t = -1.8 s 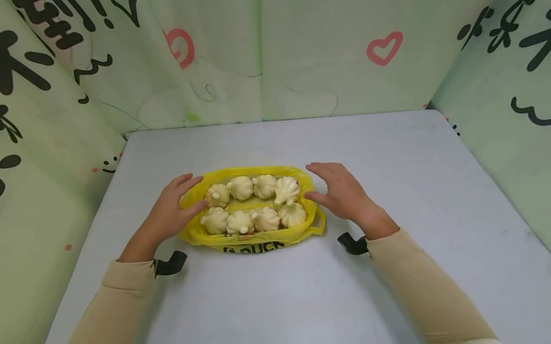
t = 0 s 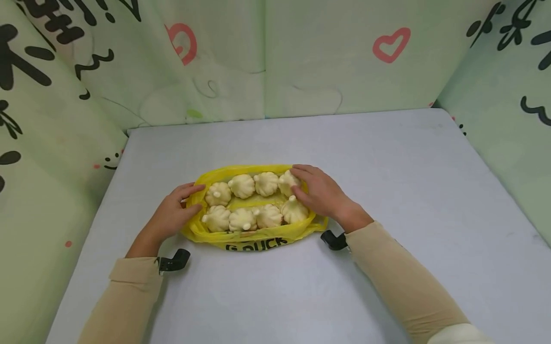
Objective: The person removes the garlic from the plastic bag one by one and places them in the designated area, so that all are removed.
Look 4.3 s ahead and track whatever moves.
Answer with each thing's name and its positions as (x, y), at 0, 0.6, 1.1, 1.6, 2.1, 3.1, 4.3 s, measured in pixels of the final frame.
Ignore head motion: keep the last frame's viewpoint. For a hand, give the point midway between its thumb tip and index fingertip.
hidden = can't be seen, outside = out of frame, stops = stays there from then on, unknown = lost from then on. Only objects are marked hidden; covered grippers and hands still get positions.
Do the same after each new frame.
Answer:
white garlic bulb: (289, 183) (289, 183) (292, 182) (308, 172) (324, 165) (342, 158) (331, 157)
right hand: (298, 180) (294, 182) (296, 179) (316, 168) (335, 161) (352, 152) (344, 156)

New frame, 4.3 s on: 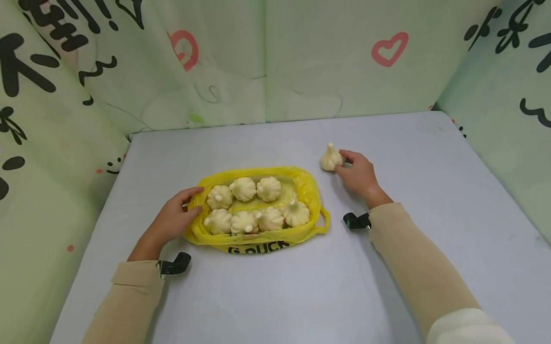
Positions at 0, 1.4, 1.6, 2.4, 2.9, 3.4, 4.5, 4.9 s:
white garlic bulb: (296, 214) (296, 214) (296, 214) (296, 214) (296, 214) (296, 214) (301, 195) (316, 185)
right hand: (344, 159) (342, 154) (335, 156) (305, 196) (298, 203) (296, 209) (306, 192) (321, 182)

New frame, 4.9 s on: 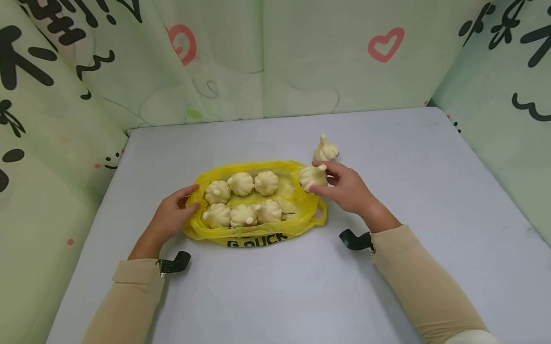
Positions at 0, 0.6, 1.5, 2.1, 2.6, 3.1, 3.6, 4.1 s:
white garlic bulb: (313, 179) (344, 163) (359, 154) (354, 153) (352, 151) stops
right hand: (318, 176) (349, 161) (364, 150) (360, 149) (359, 147) (358, 146) (357, 146) (363, 143)

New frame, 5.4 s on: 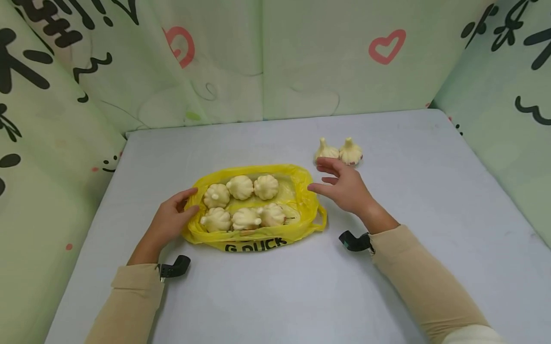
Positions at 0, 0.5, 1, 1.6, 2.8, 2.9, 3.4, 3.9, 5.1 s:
white garlic bulb: (272, 215) (272, 215) (272, 215) (272, 216) (289, 195) (292, 191) (309, 175) (322, 167) (333, 174)
right hand: (319, 173) (295, 193) (279, 206) (275, 214) (296, 194) (300, 191) (317, 175) (329, 169) (341, 172)

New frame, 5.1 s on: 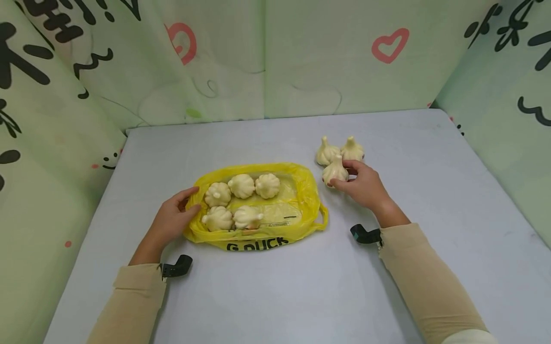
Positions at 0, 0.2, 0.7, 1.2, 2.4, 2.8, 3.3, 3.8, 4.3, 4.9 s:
right hand: (343, 171) (343, 172) (342, 173) (343, 172) (343, 170) (343, 171) (344, 174) (346, 170) (335, 166) (297, 176)

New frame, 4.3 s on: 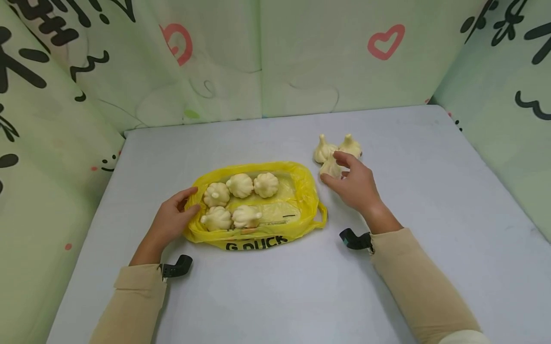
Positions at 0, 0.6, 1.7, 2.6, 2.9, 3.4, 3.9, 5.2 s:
white garlic bulb: (266, 184) (266, 184) (265, 186) (265, 189) (265, 187) (271, 185) (291, 180) (359, 163)
right hand: (333, 164) (295, 174) (270, 184) (270, 187) (271, 186) (279, 184) (299, 180) (367, 164)

